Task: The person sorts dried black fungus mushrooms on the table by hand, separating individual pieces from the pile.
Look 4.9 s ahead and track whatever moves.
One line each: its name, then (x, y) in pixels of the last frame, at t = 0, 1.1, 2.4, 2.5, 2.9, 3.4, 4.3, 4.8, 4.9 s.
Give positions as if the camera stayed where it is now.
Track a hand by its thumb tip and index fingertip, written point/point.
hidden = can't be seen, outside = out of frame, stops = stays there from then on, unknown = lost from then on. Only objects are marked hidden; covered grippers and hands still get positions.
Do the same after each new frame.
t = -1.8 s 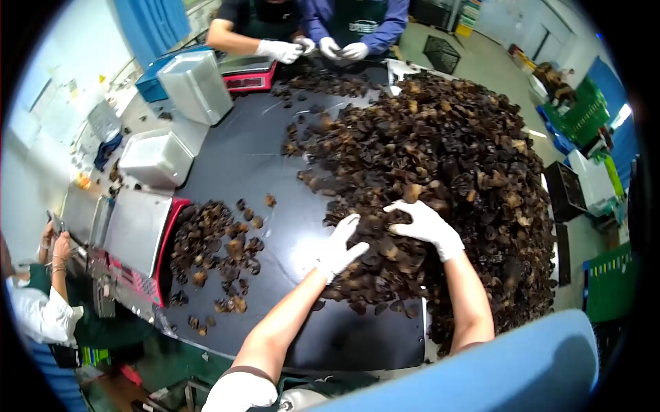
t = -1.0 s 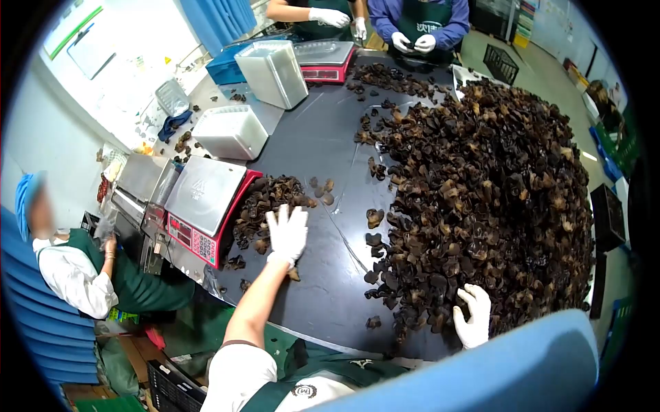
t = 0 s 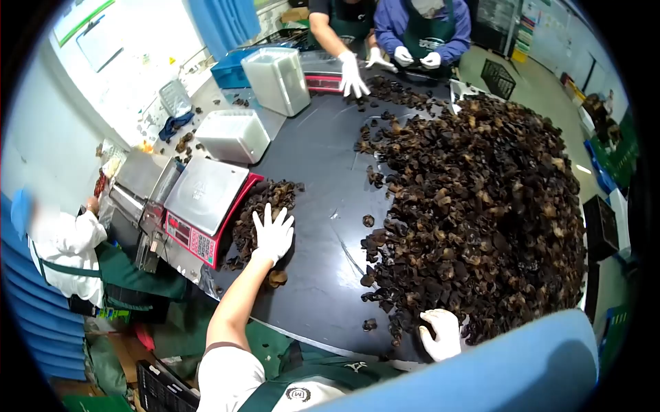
small heap of dried black fungus: (260, 221) (277, 228) stops
handful of dried black fungus: hidden (394, 319) (327, 304) (327, 304) (328, 308) (322, 301) (307, 264) hidden hidden
left hand: (291, 231)/(290, 216) (380, 324)/(389, 305) (312, 341)/(302, 315) (320, 345)/(308, 316) (333, 350)/(326, 327) (344, 352)/(353, 343) (328, 273)/(332, 259) (345, 275)/(350, 261) (358, 279)/(366, 264)
right hand: (422, 330)/(424, 317) (374, 353)/(398, 325) (383, 312)/(388, 292) (381, 311)/(386, 290) (375, 307)/(375, 292) (317, 310)/(316, 302) (392, 348)/(392, 337) (379, 313)/(380, 293) (366, 330)/(362, 313)

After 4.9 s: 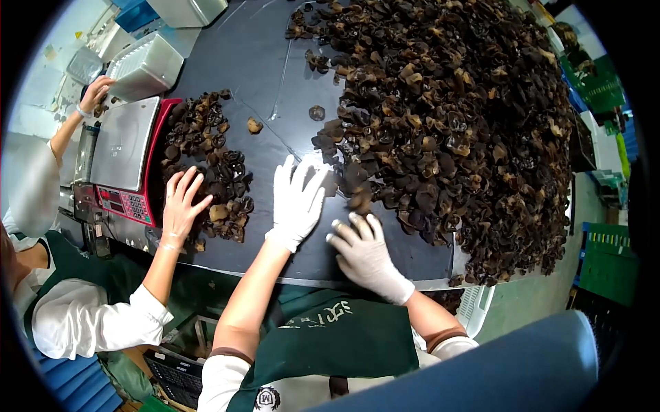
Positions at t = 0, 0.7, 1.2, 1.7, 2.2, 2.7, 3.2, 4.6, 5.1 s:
handful of dried black fungus: (356, 196) (337, 229) (337, 228) (334, 233) (318, 213) (271, 207) (252, 194) hidden hidden
left hand: (318, 190)/(324, 168) (299, 240)/(303, 222) (306, 219)/(307, 199) (323, 269)/(325, 255) (329, 239)/(333, 228) (364, 212)/(367, 194) (305, 213)/(303, 192) (381, 229)/(391, 209) (367, 234)/(380, 211)
right hand: (343, 254)/(333, 234) (361, 259)/(361, 234) (359, 245)/(356, 230) (374, 205)/(377, 203) (392, 234)/(389, 230) (395, 285)/(393, 278) (391, 288)/(396, 286) (376, 267)/(374, 248) (361, 268)/(371, 239)

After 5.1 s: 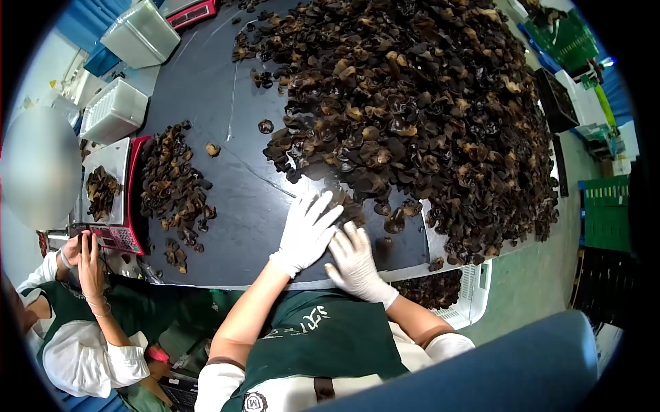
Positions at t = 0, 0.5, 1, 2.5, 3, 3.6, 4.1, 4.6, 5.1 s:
piece of dried black fungus: hidden (317, 228) (317, 228) (350, 258) hidden hidden hidden hidden hidden
handful of dried black fungus: hidden hidden (372, 216) (372, 216) (386, 222) (330, 235) (312, 230) (292, 234) (266, 226)
left hand: (327, 231)/(335, 207) (283, 226)/(286, 216) (290, 232)/(288, 214) (342, 268)/(342, 259) (383, 221)/(391, 193) (295, 226)/(300, 212) (309, 216)/(309, 204) (260, 258)/(261, 252) (320, 234)/(320, 217)
right hand: (330, 265)/(333, 236) (346, 205)/(344, 193) (403, 271)/(400, 258) (357, 265)/(350, 253) (400, 226)/(413, 202) (350, 252)/(363, 215) (315, 256)/(314, 223) (347, 221)/(344, 206) (335, 226)/(330, 209)

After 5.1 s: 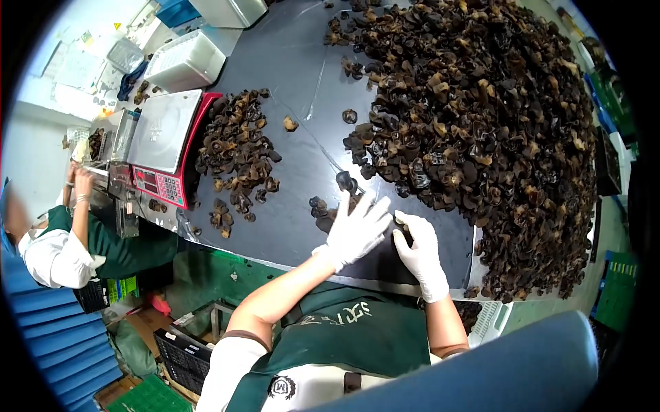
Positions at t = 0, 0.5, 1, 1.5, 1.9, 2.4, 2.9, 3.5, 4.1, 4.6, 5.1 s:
handful of dried black fungus: (332, 213) (267, 177) (254, 179) hidden hidden hidden hidden hidden hidden hidden hidden
handful of dried black fungus: hidden hidden hidden hidden hidden (427, 184) (430, 180) (403, 168) (414, 220) (420, 222) (381, 221)
left hand: (379, 235)/(385, 218) (289, 183)/(283, 165) (339, 209)/(346, 198) (281, 161)/(277, 142) (297, 226)/(302, 216) (425, 296)/(442, 280) (396, 218)/(403, 212) (391, 150)/(389, 134) (385, 178)/(384, 154) (405, 223)/(414, 202) (335, 224)/(340, 211)
right hand: (398, 231)/(399, 213) (396, 244)/(396, 229) (382, 244)/(378, 231) (330, 256)/(325, 248) (365, 270)/(368, 268) (458, 281)/(459, 276) (458, 197)/(464, 180) (423, 171)/(426, 153) (467, 280)/(463, 274) (437, 238)/(448, 215) (417, 256)/(420, 246)

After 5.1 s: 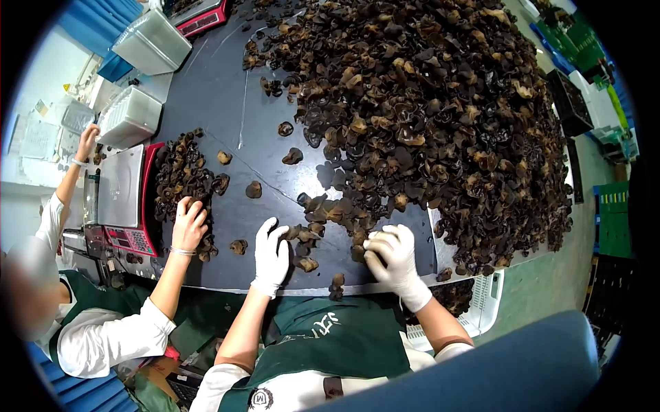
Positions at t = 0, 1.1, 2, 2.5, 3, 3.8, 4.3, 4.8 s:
handful of dried black fungus: (328, 229) (332, 230) (344, 221) (353, 235) (303, 237) (285, 226) (283, 231) (276, 218)
handful of dried black fungus: hidden hidden hidden hidden hidden hidden (368, 233) (326, 213)
left hand: (283, 241)/(285, 229) (282, 231)/(282, 222) (342, 247)/(340, 238) (361, 239)/(367, 223) (283, 253)/(283, 242) (285, 253)/(279, 221) (283, 267)/(261, 222) (264, 223)/(255, 202)
right hand: (367, 255)/(367, 245) (369, 264)/(372, 255) (364, 229)/(359, 221) (417, 255)/(418, 241) (339, 251)/(336, 221) (336, 238)/(324, 216) (396, 285)/(406, 235) (315, 222)/(321, 190)

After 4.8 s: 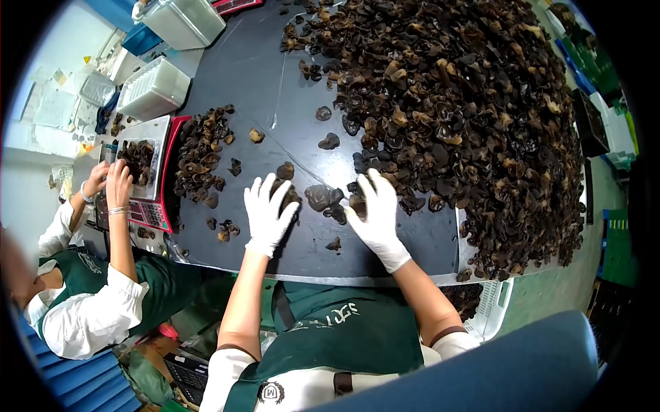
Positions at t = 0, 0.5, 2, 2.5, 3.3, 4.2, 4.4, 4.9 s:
handful of dried black fungus: (309, 201) (297, 206) (244, 175) (228, 191) hidden hidden hidden hidden
handful of dried black fungus: (361, 201) (330, 163) (330, 163) (325, 159) (229, 186) (230, 190) (221, 192) (213, 201)
left hand: (294, 205)/(287, 184) (243, 212)/(240, 199) (260, 184)/(258, 179) (368, 194)/(363, 148) (242, 172)/(248, 159) (216, 192)/(202, 185) (223, 200)/(216, 194) (312, 233)/(310, 224)
right hand: (349, 210)/(360, 177) (334, 224)/(334, 215) (392, 250)/(389, 254) (413, 289)/(410, 279) (367, 254)/(361, 247) (296, 229)/(290, 211) (330, 235)/(323, 223) (399, 248)/(382, 239)

